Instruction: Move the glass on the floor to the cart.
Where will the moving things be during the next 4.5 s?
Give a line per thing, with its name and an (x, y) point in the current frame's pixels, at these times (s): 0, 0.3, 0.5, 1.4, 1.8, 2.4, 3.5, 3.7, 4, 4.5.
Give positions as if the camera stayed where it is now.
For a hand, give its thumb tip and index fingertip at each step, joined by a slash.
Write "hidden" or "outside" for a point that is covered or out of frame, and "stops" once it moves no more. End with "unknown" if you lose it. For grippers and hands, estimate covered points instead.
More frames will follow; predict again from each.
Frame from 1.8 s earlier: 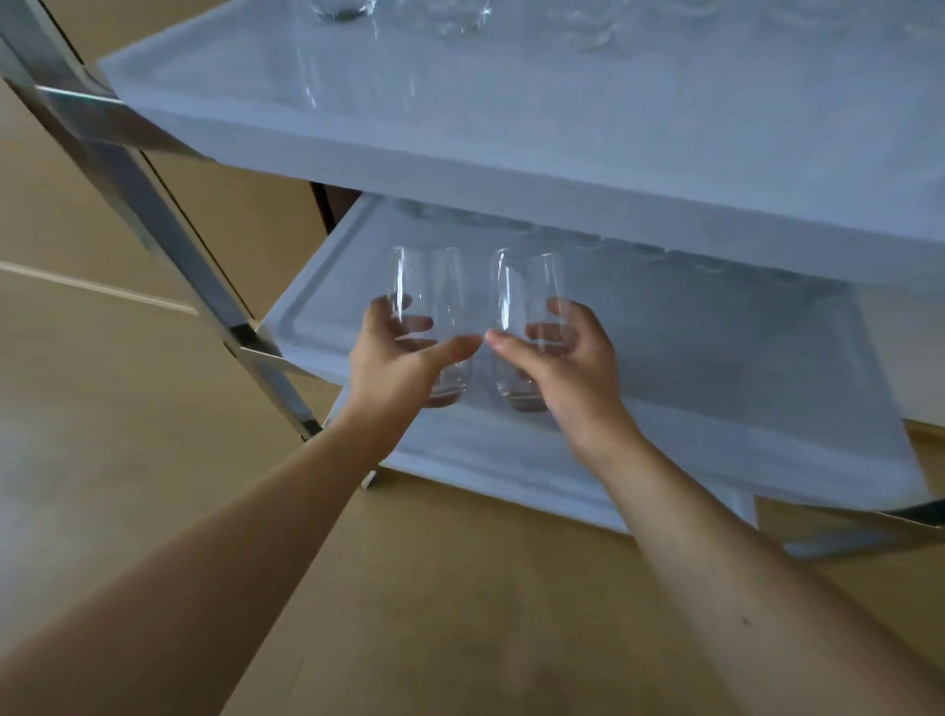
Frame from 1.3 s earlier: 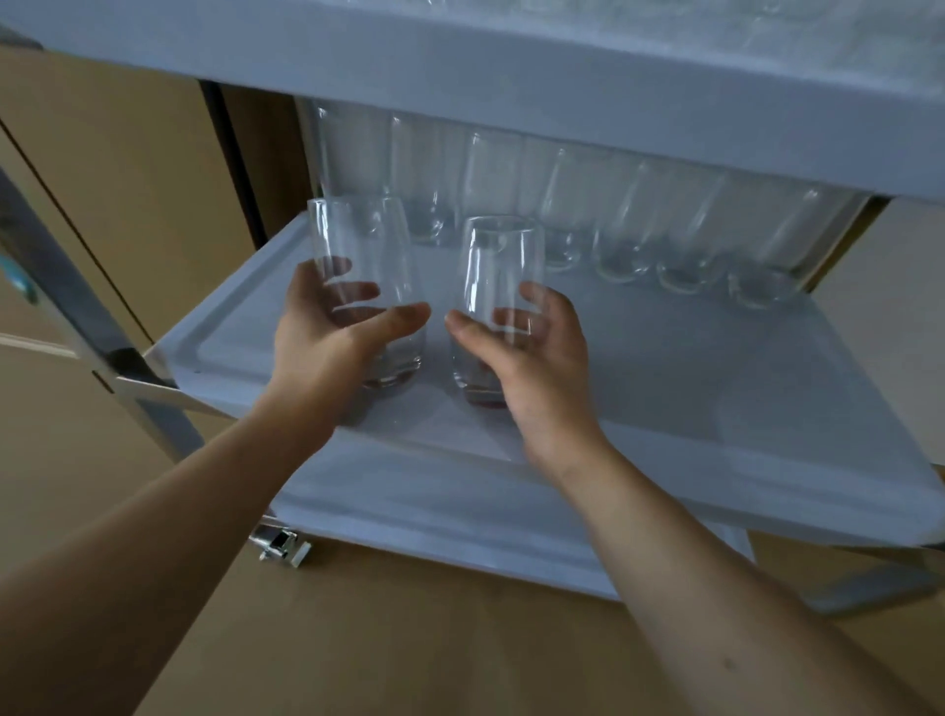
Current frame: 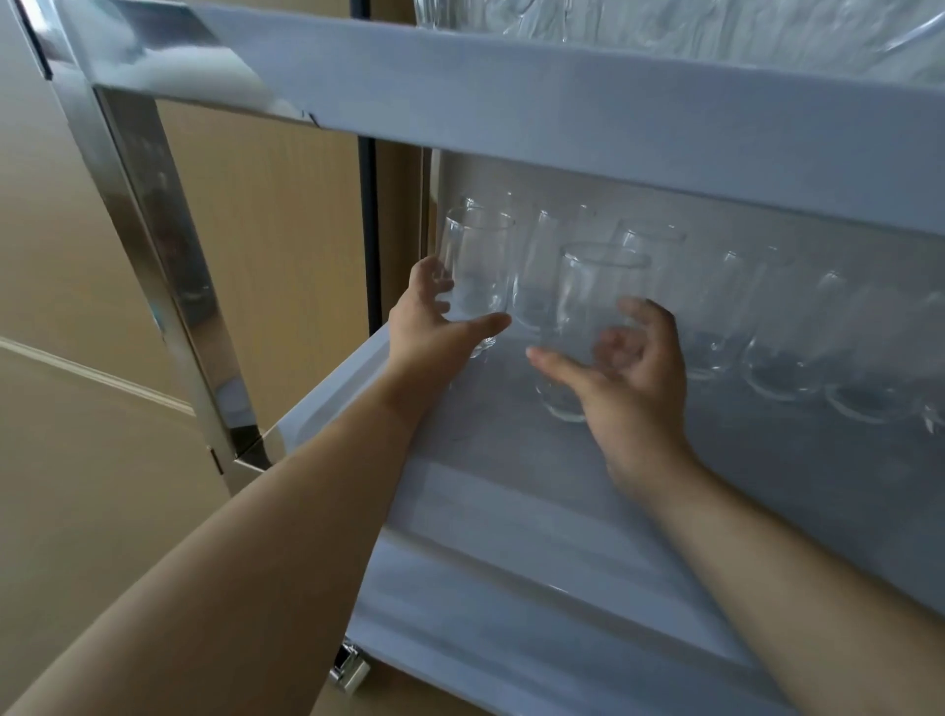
tall clear glass tumbler: (475, 278) (470, 283) (467, 281) (465, 307) hidden hidden hidden hidden hidden hidden
tall clear glass tumbler: (591, 332) (557, 291) (546, 292) (546, 322) hidden hidden hidden hidden hidden hidden
left hand: (506, 314)/(445, 259) (498, 314)/(447, 263) (495, 313)/(443, 258) (471, 422)/(412, 342) (573, 628)/(453, 416) unknown
right hand: (523, 347)/(610, 300) (509, 300)/(584, 263) (503, 304)/(573, 269) (541, 448)/(584, 399) (900, 710)/(838, 498) unknown

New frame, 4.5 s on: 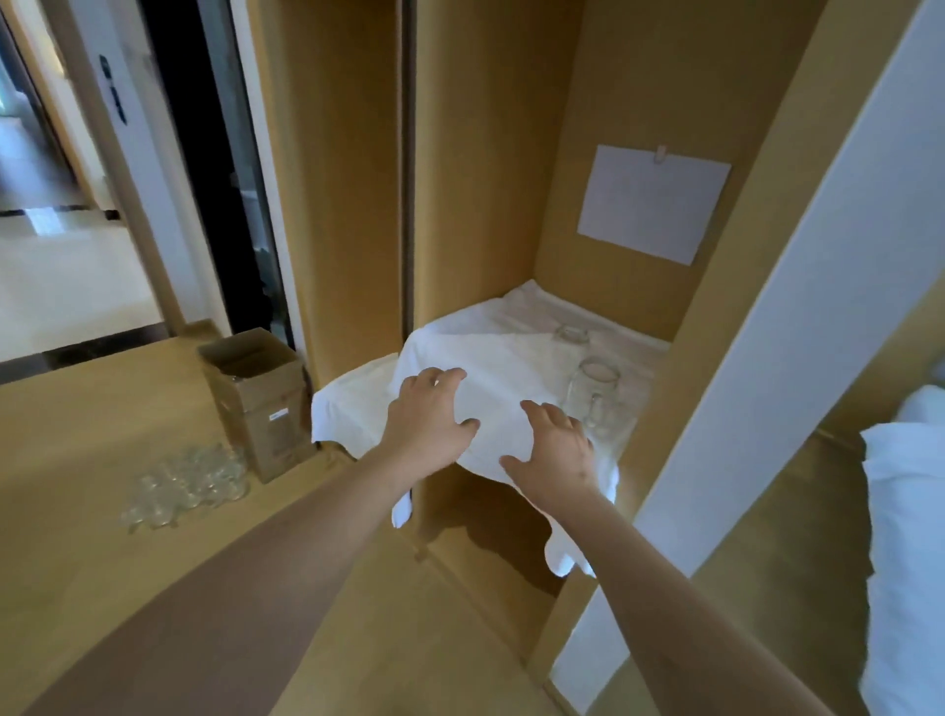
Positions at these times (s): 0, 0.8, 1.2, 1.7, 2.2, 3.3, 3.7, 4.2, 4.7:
tall clear glass tumbler: (569, 354) (569, 354) (574, 351) (567, 358) (539, 350) outside hidden hidden hidden
dimpled glass mug with handle: (592, 393) (592, 393) (587, 392) (580, 390) (555, 422) outside hidden hidden hidden
left hand: (477, 415)/(461, 366) (564, 360)/(576, 313) (559, 367)/(587, 339) (556, 368)/(590, 345) (528, 367)/(561, 339) outside unknown
right hand: (504, 455)/(525, 400) (568, 373)/(601, 345) (568, 393)/(601, 368) (560, 392)/(602, 370) (534, 410)/(596, 401) unknown

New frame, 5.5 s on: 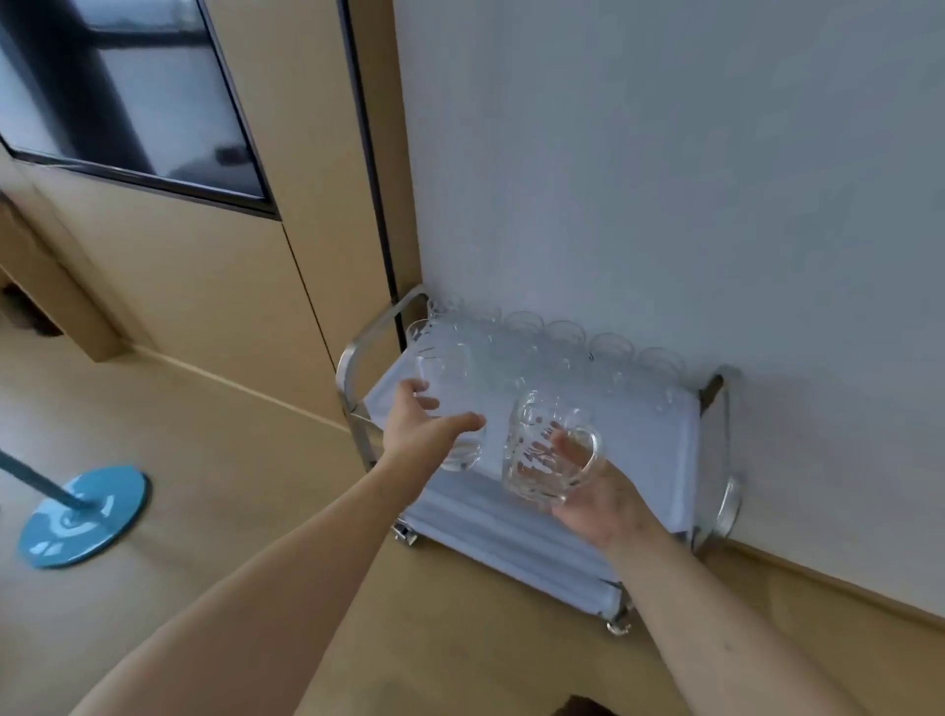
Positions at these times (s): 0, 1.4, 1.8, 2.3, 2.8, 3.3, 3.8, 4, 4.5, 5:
tall clear glass tumbler: (450, 406) (506, 373) (507, 377) (511, 380) (509, 370) (490, 409) (479, 495) (474, 507) (474, 513) (482, 483)
dimpled glass mug with handle: (548, 449) (554, 374) (551, 372) (550, 387) stops
left hand: (481, 412)/(432, 384) (526, 392)/(492, 369) (527, 396)/(497, 367) (528, 404)/(501, 370) (518, 404)/(498, 362) (499, 446)/(480, 398) (496, 523)/(470, 479) (490, 540)/(466, 499) (488, 533)/(467, 496) (495, 493)/(476, 461)
right hand: (544, 440)/(523, 426) (535, 400)/(560, 363) (536, 397)/(558, 364) (561, 410)/(570, 385) (567, 418)/(580, 398) (533, 471)/(566, 443) (513, 565)/(538, 527) (504, 561)/(527, 524) (496, 541)/(514, 511) (499, 499)/(517, 477)

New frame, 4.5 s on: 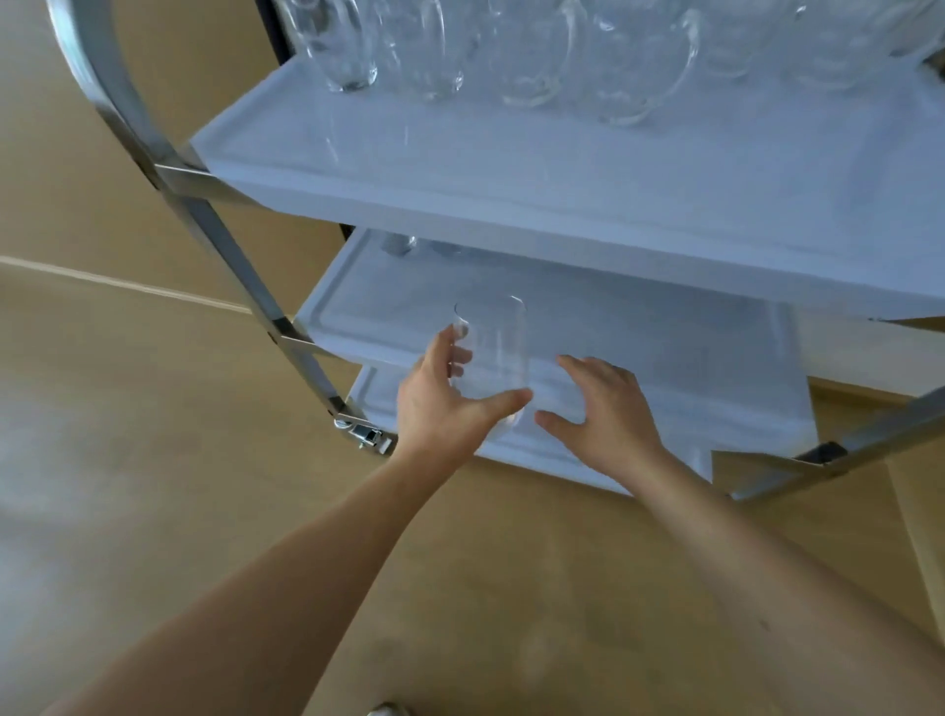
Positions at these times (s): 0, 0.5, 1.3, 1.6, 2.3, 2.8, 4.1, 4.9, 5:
tall clear glass tumbler: (490, 359) (492, 310) (509, 213) (509, 209) hidden hidden hidden hidden hidden
left hand: (528, 391)/(468, 330) (523, 322)/(475, 273) (538, 237)/(481, 209) (540, 237)/(485, 209) (516, 338)/(487, 293) (814, 305)/(719, 187) unknown
right hand: (536, 412)/(560, 357) (523, 346)/(548, 308) (525, 343)/(543, 319) (526, 343)/(543, 322) (561, 379)/(588, 348) outside unknown

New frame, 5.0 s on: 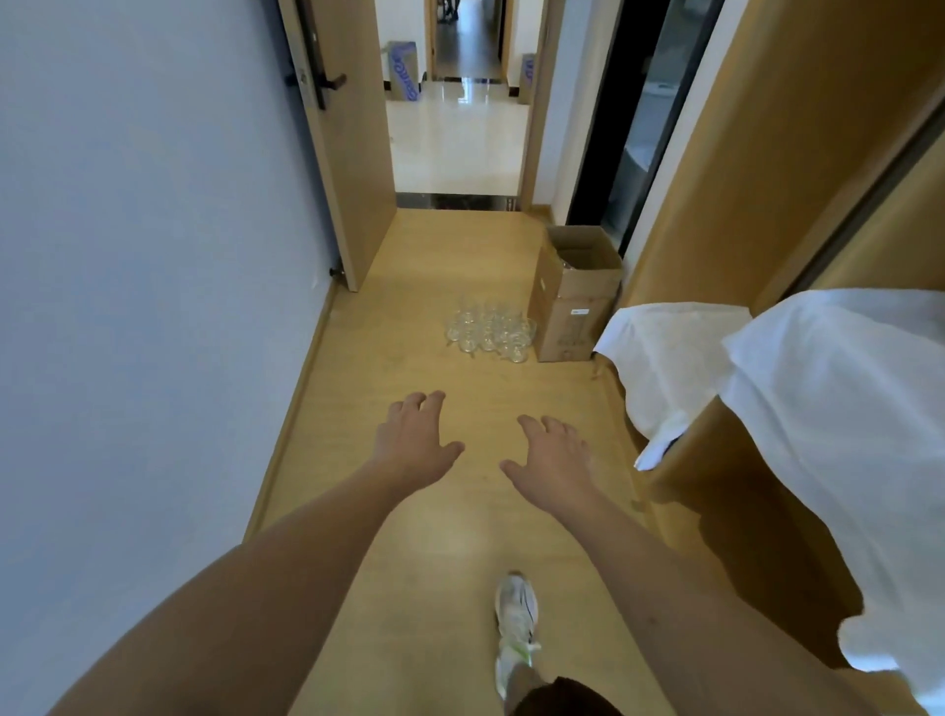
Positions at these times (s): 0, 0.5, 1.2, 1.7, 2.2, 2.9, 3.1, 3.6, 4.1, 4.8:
dimpled glass mug with handle: (468, 343) (468, 343) (468, 343) (468, 343) (468, 343) (468, 343) (468, 343) (455, 342) (451, 338) (452, 237)
dimpled glass mug with handle: hidden hidden (469, 341) (469, 341) (469, 341) (469, 341) (469, 341) (468, 341) (467, 337) (473, 233)
left hand: (461, 440)/(436, 390) (473, 292)/(450, 265) (457, 223)/(447, 208) (460, 208)/(450, 198) (473, 221)/(464, 215) (452, 304)/(447, 294) (452, 316)/(449, 304) (458, 329)/(458, 312) (449, 324)/(456, 310) (453, 216)/(450, 201)
right hand: (501, 457)/(523, 417) (496, 310)/(509, 290) (473, 238)/(488, 229) (478, 222)/(490, 218) (486, 239)/(490, 240) (460, 318)/(473, 312) (462, 328)/(471, 321) (465, 338)/(472, 325) (466, 332)/(473, 323) (464, 224)/(483, 212)

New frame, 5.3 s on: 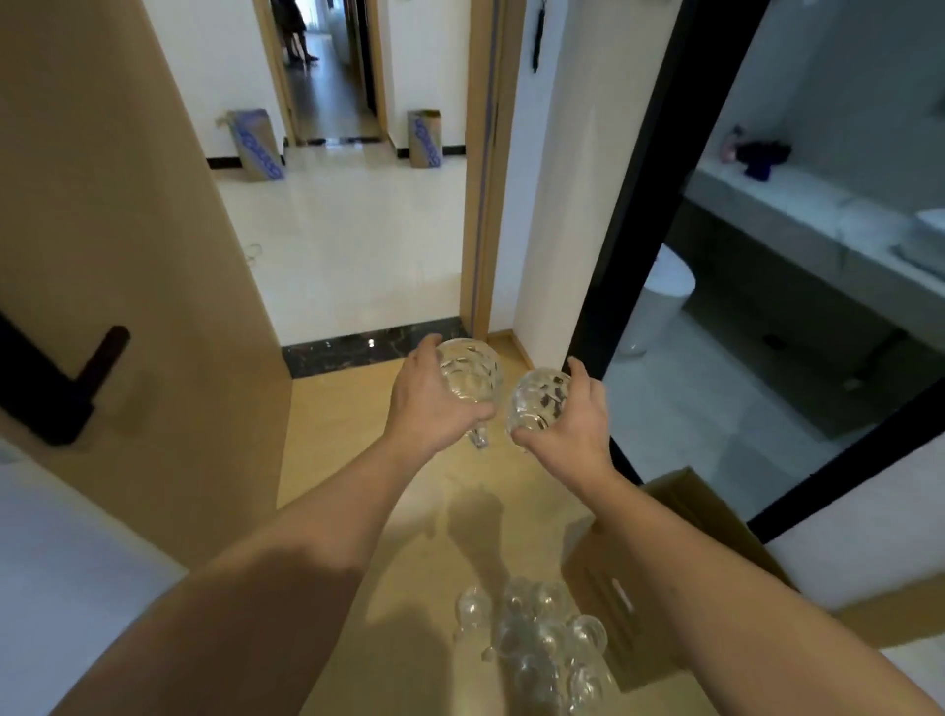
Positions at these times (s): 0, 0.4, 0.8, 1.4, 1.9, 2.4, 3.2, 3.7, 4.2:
dimpled glass mug with handle: (468, 378) (533, 280) outside hidden hidden hidden hidden hidden hidden
dimpled glass mug with handle: (539, 406) (644, 334) outside hidden hidden hidden hidden hidden hidden
left hand: (496, 407)/(441, 340) (576, 277)/(500, 185) outside unknown
right hand: (510, 432)/(573, 359) (609, 323)/(731, 242) outside unknown

